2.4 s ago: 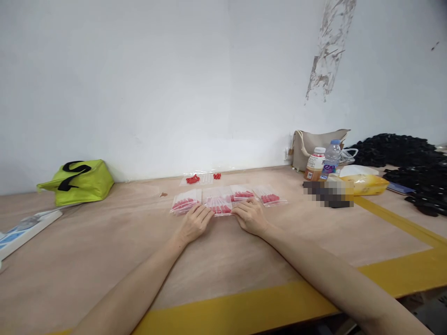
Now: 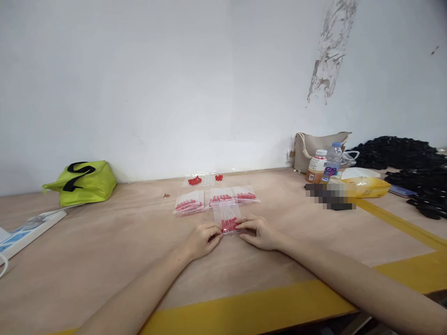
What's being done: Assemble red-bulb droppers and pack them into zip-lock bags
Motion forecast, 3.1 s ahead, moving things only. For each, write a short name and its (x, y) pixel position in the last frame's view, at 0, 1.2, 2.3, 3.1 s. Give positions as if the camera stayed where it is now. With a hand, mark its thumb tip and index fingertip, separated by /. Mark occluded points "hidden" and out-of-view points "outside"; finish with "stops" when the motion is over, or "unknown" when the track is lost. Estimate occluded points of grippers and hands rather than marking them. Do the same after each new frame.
left hand: (221, 234)/(224, 237) (223, 250)/(227, 231) (214, 242)/(220, 238) (220, 239)/(224, 235)
right hand: (243, 236)/(234, 230) (247, 244)/(238, 228) (244, 235)/(240, 236) (242, 235)/(243, 238)

